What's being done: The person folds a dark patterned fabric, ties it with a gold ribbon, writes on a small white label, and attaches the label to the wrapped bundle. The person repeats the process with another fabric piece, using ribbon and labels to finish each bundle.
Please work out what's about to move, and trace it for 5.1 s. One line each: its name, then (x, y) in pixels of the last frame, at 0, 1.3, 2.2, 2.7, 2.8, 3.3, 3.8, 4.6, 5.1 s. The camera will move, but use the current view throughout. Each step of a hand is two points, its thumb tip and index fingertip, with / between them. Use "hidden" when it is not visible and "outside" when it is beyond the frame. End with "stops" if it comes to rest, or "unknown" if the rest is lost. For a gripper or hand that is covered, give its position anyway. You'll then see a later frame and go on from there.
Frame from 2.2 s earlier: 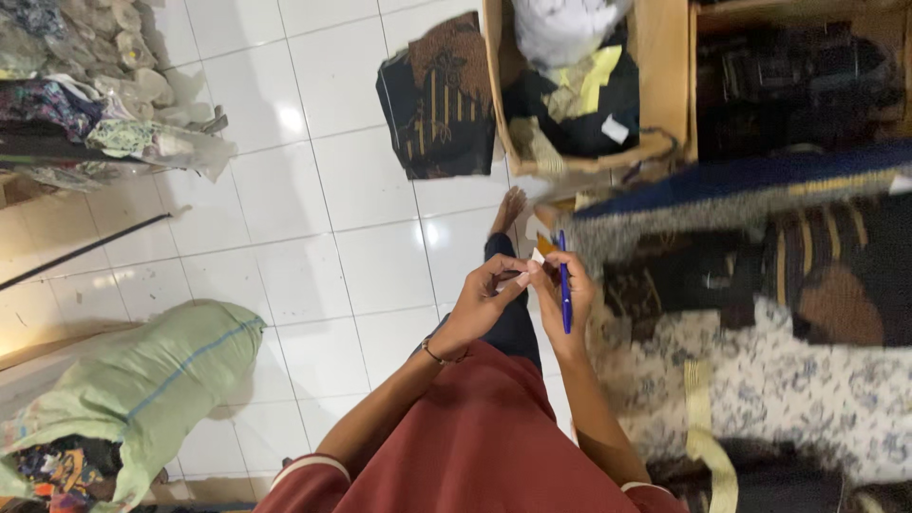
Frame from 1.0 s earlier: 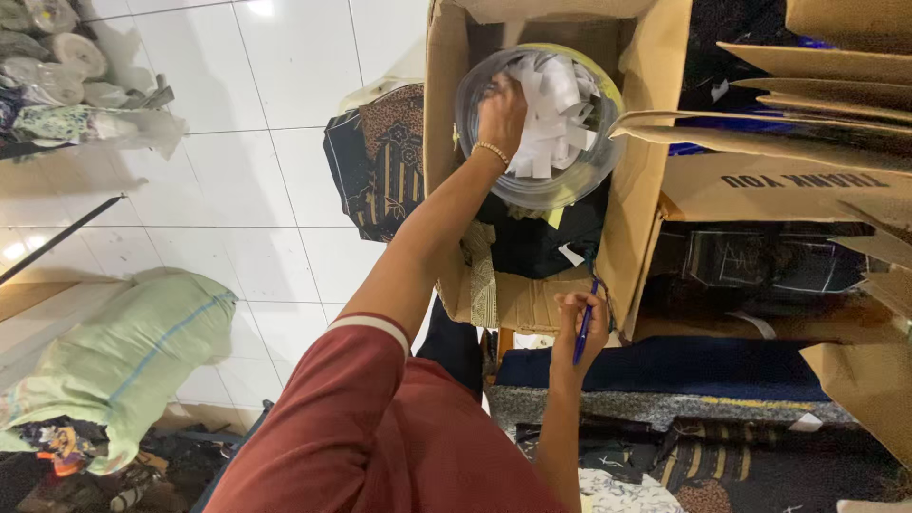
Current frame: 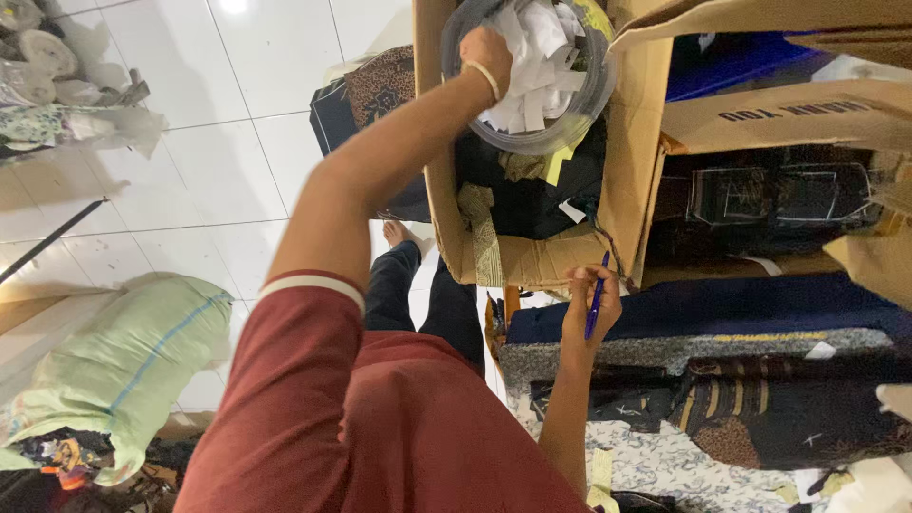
blue ballpoint pen: (597, 296) outside outside outside outside outside stops
white paper label: hidden outside outside (680, 492) (682, 496) (689, 504) stops
left hand: (490, 74)/(493, 66) (671, 512)/(689, 499) (664, 512)/(672, 505) (663, 474)/(691, 485) (663, 477)/(689, 493) (661, 499)/(690, 497) stops
right hand: (580, 268)/(581, 269) (693, 500)/(702, 503) outside outside outside/(667, 510) (673, 503)/(668, 499) (670, 500)/(667, 496) stops

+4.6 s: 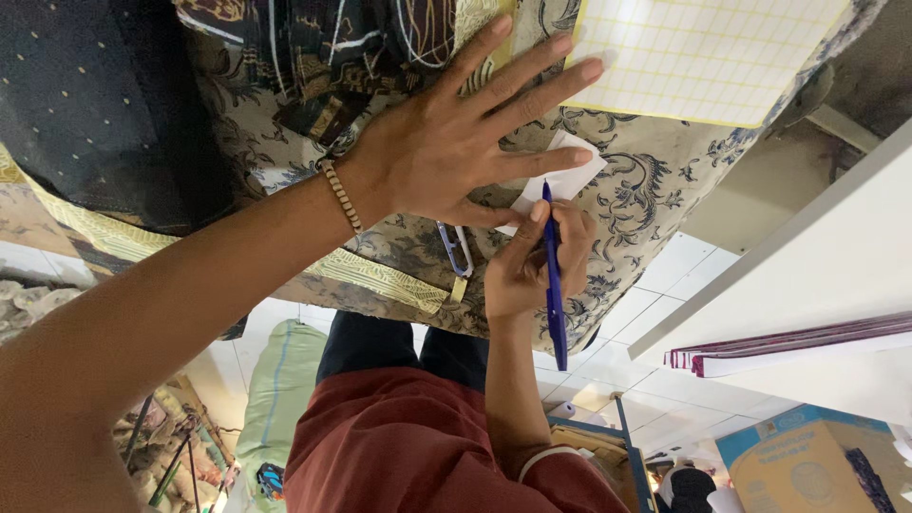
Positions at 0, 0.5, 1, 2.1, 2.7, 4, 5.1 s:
blue ballpoint pen: (554, 274) (557, 277) (556, 283) (559, 281) (565, 284) (538, 284) (539, 272)
left hand: (517, 240)/(580, 156) (518, 233)/(578, 151) (512, 236)/(579, 153) (501, 231)/(579, 147) (506, 231)/(579, 147) stops
right hand: (540, 205)/(554, 207) (535, 206)/(546, 211) (534, 210)/(544, 214) (531, 209)/(543, 211) (542, 209)/(552, 215) (514, 218)/(528, 221) (513, 210)/(525, 208)

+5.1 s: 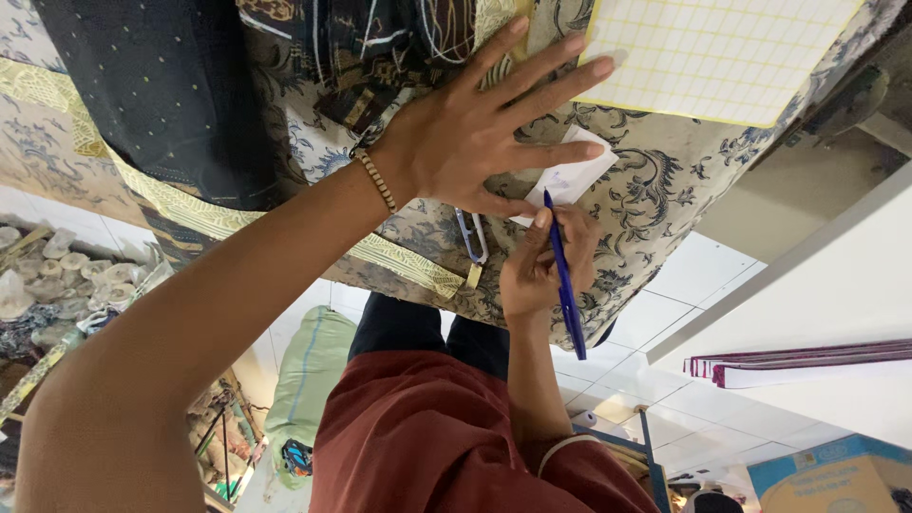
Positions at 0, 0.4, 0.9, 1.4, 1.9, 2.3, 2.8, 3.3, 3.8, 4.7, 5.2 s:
blue ballpoint pen: (564, 274) (569, 289) (566, 280) (559, 279) (563, 282) (568, 283) (575, 288) (567, 285) (574, 289) (571, 292) (556, 290)
right hand: (543, 211)/(555, 211) (550, 222)/(561, 226) (546, 216)/(558, 218) (542, 210)/(549, 213) (547, 214)/(556, 217) (551, 218)/(559, 222) (557, 225)/(564, 226) (550, 221)/(559, 227) (555, 228)/(566, 231) (552, 228)/(564, 227) (536, 226)/(549, 230)

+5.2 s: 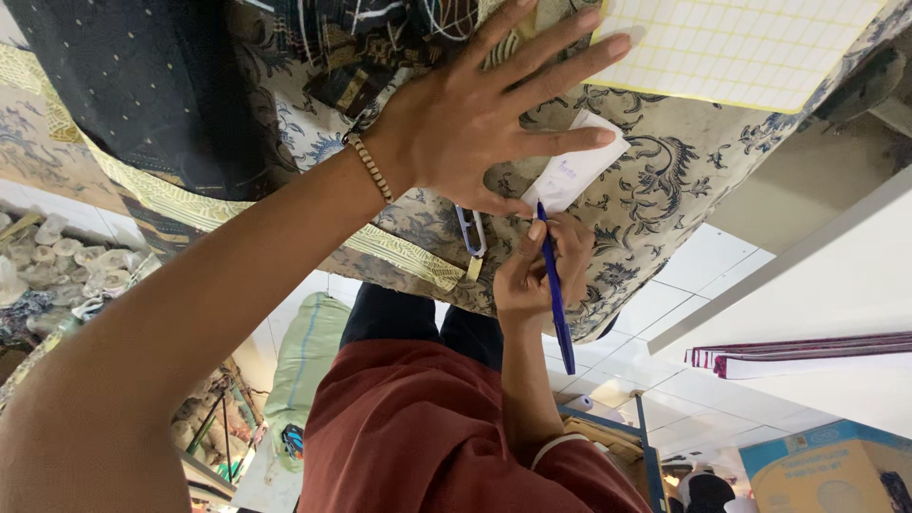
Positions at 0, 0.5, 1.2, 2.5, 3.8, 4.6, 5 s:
right hand: (536, 220)/(549, 224) (538, 221)/(552, 224) (545, 222)/(555, 227) (534, 237)/(548, 237) stops

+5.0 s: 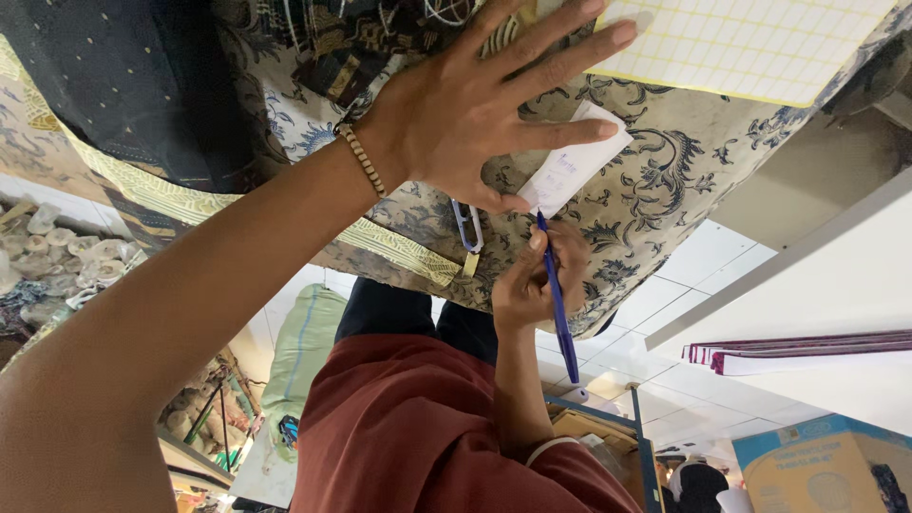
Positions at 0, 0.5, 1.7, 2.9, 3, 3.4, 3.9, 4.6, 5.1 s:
blue ballpoint pen: (557, 296) (581, 329) (606, 72) stops
white paper label: (574, 158) (574, 158) (574, 158) (553, 141) (547, 147) (362, 244) (231, 432) (79, 482) (81, 451)
left hand: (519, 215)/(601, 133) (518, 220)/(613, 135) (343, 193)/(315, 146) (186, 294)/(144, 254) (221, 283)/(188, 238) (385, 227)/(402, 219) (252, 393)/(244, 372) (117, 421)/(129, 401) (116, 409)/(130, 390)
right hand: (539, 232)/(547, 234) (563, 273)/(563, 263) (469, 208)/(501, 170) (552, 180)/(581, 117) (564, 172)/(580, 119) (393, 279)/(372, 250) (246, 397)/(263, 398) (129, 440)/(102, 461) (147, 418)/(132, 418)

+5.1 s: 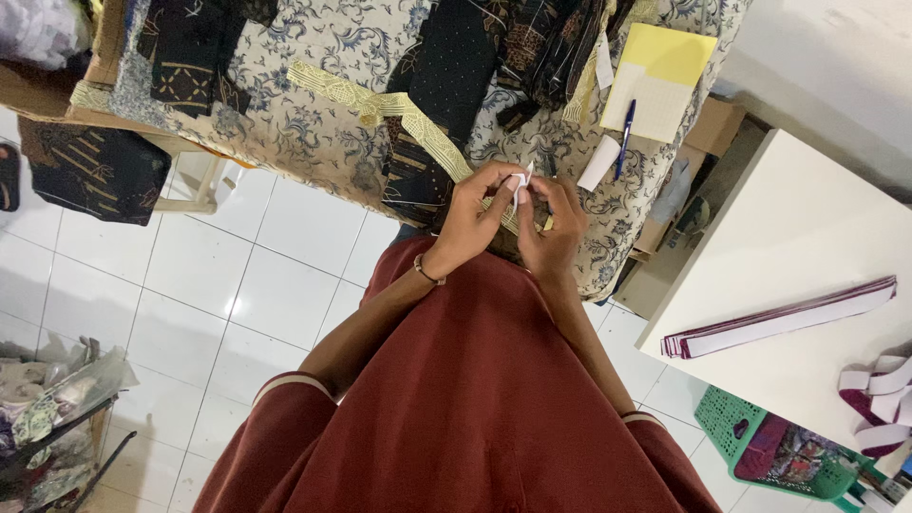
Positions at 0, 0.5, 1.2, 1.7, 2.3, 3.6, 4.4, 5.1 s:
white paper label: (520, 182) (521, 184) (527, 176) (510, 181) (485, 176) (515, 174) (524, 175) (527, 176)
left hand: (516, 183)/(525, 173) (520, 181)/(528, 175) (525, 184)/(532, 165) (510, 185)/(508, 189) (479, 177)/(495, 190) (517, 167)/(520, 170) (527, 170)/(528, 170) (529, 172)/(530, 174)
right hand: (523, 191)/(530, 180) (526, 182)/(532, 175) (531, 183)/(529, 179) (522, 195)/(519, 183) (548, 195)/(565, 178) (533, 196)/(524, 206) (537, 197)/(526, 212) (539, 200)/(527, 218)

